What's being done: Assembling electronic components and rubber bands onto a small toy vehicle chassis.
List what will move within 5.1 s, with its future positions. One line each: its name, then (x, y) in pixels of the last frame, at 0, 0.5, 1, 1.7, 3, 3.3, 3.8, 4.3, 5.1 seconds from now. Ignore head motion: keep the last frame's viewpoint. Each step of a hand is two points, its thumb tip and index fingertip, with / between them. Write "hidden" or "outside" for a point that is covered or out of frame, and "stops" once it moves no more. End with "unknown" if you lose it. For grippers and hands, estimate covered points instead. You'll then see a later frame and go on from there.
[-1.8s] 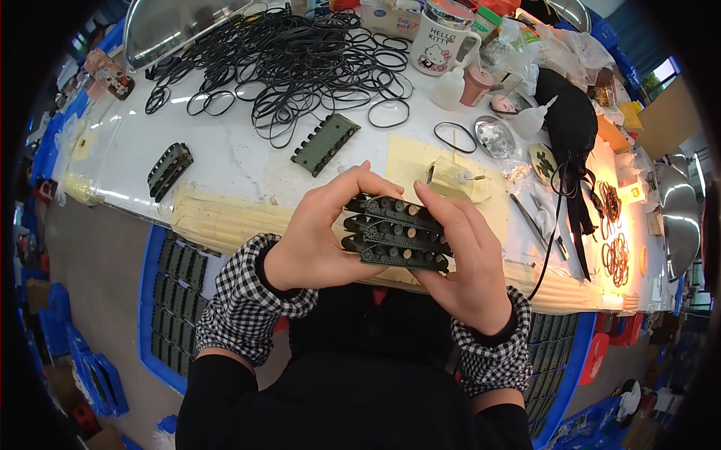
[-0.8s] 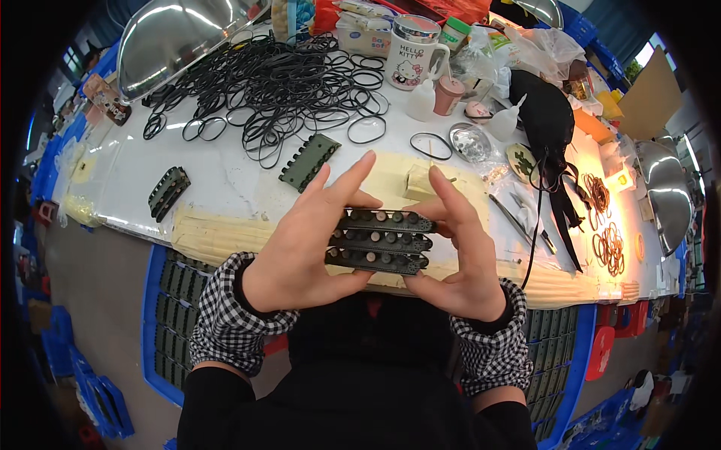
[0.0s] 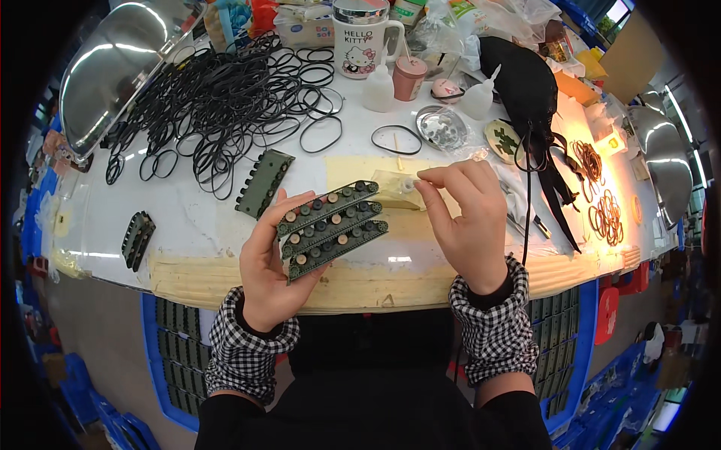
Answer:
stack of three green toy tank chassis: (329, 227) (335, 239) (332, 237) (330, 235) (326, 230) (336, 239) stops
thin glue applicator needle: (415, 183) (406, 193) (421, 180) (401, 204) (417, 185) (409, 193) (397, 190) (430, 184) (424, 185)
left hand: (327, 255)/(309, 200) (333, 262)/(316, 212) (330, 259)/(315, 210) (327, 257)/(311, 206) (325, 253)/(306, 206) (329, 263)/(317, 211) stops
right hand: (429, 185)/(436, 178) (440, 186)/(432, 187) (441, 180)/(443, 181) (434, 192)/(426, 195) (438, 182)/(444, 185) (437, 185)/(435, 186) (425, 181)/(421, 183) (445, 182)/(451, 187) (448, 180)/(450, 182)

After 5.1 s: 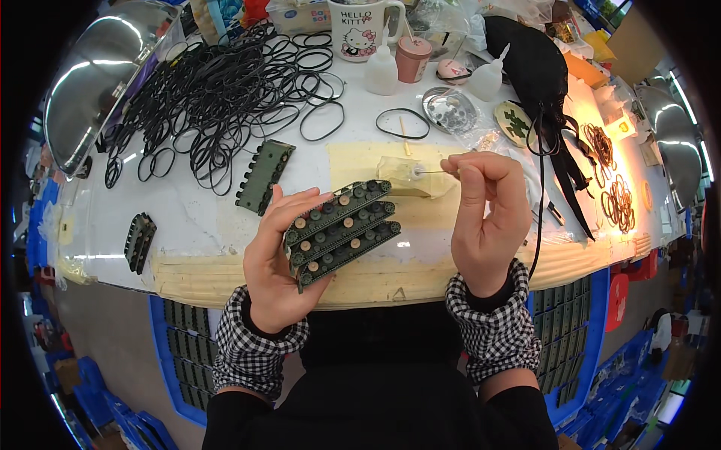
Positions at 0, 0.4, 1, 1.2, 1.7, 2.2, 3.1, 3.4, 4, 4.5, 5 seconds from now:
thin glue applicator needle: (434, 172) (418, 204) (405, 210) (438, 170) (406, 187) (394, 191) (412, 182) (414, 183) (390, 196) (433, 165) (398, 214)
right hand: (459, 166)/(461, 168) (448, 190)/(447, 191) (436, 193)/(435, 195) (455, 169)/(460, 171) (422, 179)/(421, 177) (412, 179)/(408, 177) (437, 173)/(432, 168) (446, 174)/(440, 168) (412, 184)/(411, 183) (451, 161)/(458, 162) (411, 203)/(416, 198)

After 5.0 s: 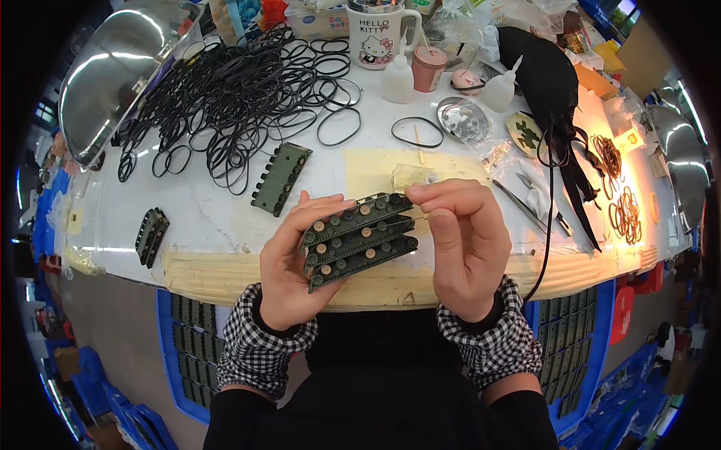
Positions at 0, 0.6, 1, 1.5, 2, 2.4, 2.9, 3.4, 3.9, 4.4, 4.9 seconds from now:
thin glue applicator needle: (410, 219) (419, 210) (450, 184) (401, 233) (440, 181) (392, 210) (390, 211) (450, 180) (370, 217) (447, 176) (383, 244)
left hand: (353, 268)/(339, 212) (347, 268)/(340, 212) (352, 264)/(338, 212) (348, 266)/(340, 211) (349, 266)/(344, 212) (359, 271)/(354, 219) unknown
right hand: (424, 210)/(428, 205) (442, 198)/(446, 196) (462, 188)/(473, 186) (415, 224)/(420, 219) (458, 176)/(464, 176) (413, 201)/(416, 198) (415, 198)/(419, 195) (465, 183)/(474, 183) (390, 210)/(394, 204) (461, 175)/(469, 175) (398, 234)/(411, 228)

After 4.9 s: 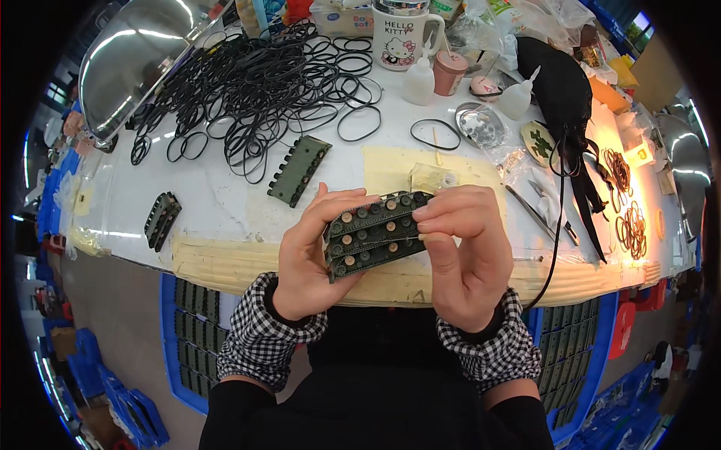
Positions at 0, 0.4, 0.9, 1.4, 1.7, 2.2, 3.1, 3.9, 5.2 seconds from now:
thin glue applicator needle: (403, 237) (378, 235) (470, 183) (414, 229) (391, 230) (460, 200) (378, 245) (471, 191) (461, 172)
left hand: (369, 260)/(368, 205) (372, 262)/(370, 206) (369, 259)/(363, 202) (369, 257)/(362, 200) (370, 258)/(366, 203) (369, 258)/(363, 202) (370, 256)/(363, 202) (362, 256)/(358, 200) (364, 258)/(348, 197)
right hand: (419, 229)/(432, 224) (392, 231)/(406, 225) (479, 185)/(489, 188) (432, 218)/(440, 215) (404, 223)/(415, 219) (471, 196)/(479, 196) (390, 238)/(402, 229) (485, 192)/(492, 193) (457, 202)/(470, 160)

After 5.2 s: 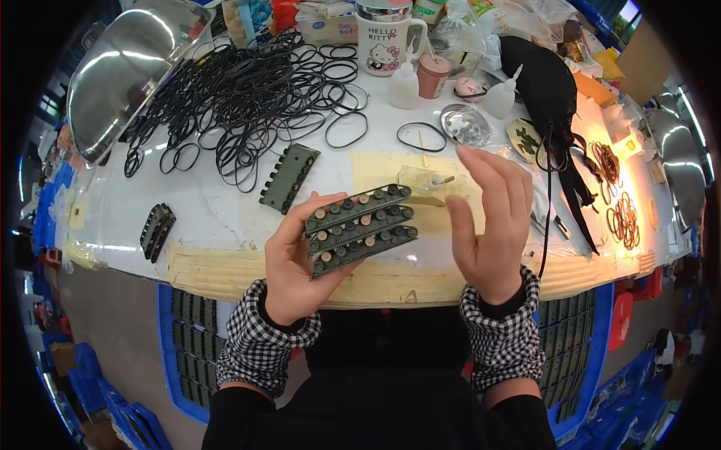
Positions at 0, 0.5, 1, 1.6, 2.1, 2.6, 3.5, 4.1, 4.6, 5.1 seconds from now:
stack of three green toy tank chassis: (359, 228) (457, 301) (550, 419) (543, 423) (538, 424) (523, 427) (541, 420) hidden hidden hidden
pair of green toy tank chassis: (157, 232) (157, 232) (157, 232) (157, 232) (157, 232) (157, 232) (157, 232) (157, 232) (166, 220) (164, 220)
left hand: (358, 260)/(340, 201) (487, 362)/(504, 282) (466, 369)/(488, 313) (458, 353)/(478, 306) (453, 350)/(474, 303) (457, 349)/(473, 302) (449, 360)/(478, 312) (178, 239)/(150, 226) (165, 219)/(158, 204) (173, 233)/(157, 209)
right hand: (446, 201)/(457, 160) (507, 313)/(524, 283) (544, 423)/(558, 420) (536, 429)/(555, 423) (530, 428)/(548, 423) (517, 436)/(531, 435) (529, 434)/(540, 425) (602, 289)/(602, 274) (572, 291)/(576, 274) (566, 292)/(570, 276)

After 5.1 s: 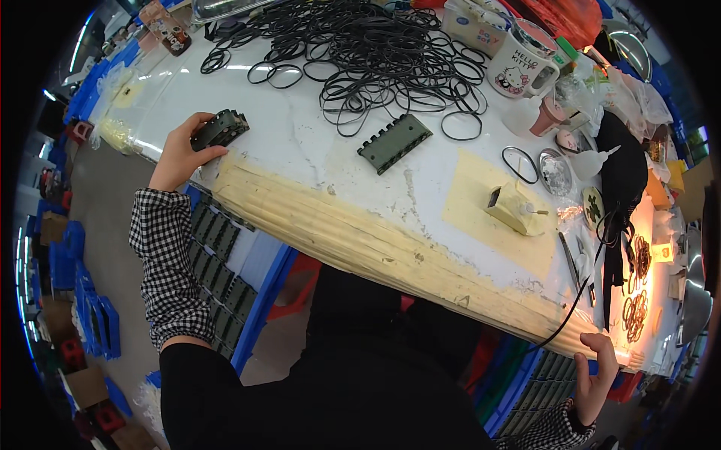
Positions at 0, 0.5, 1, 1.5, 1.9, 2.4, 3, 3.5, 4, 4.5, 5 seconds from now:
pair of green toy tank chassis: (220, 130) (272, 127) (382, 133) (364, 118) (364, 114) (254, 124) (256, 126) (421, 260) (458, 250) (465, 223) (467, 226)
left hand: (222, 149)/(216, 117) (275, 147)/(263, 111) (388, 140)/(389, 114) (381, 118)/(367, 101) (379, 117)/(362, 99) (243, 118)/(233, 61) (248, 146)/(245, 108) (385, 275)/(411, 210) (432, 270)/(450, 228) (445, 243)/(453, 205) (445, 246)/(456, 206)
right hand: (577, 356)/(585, 342) (518, 357)/(533, 336) (640, 400)/(642, 390) unknown

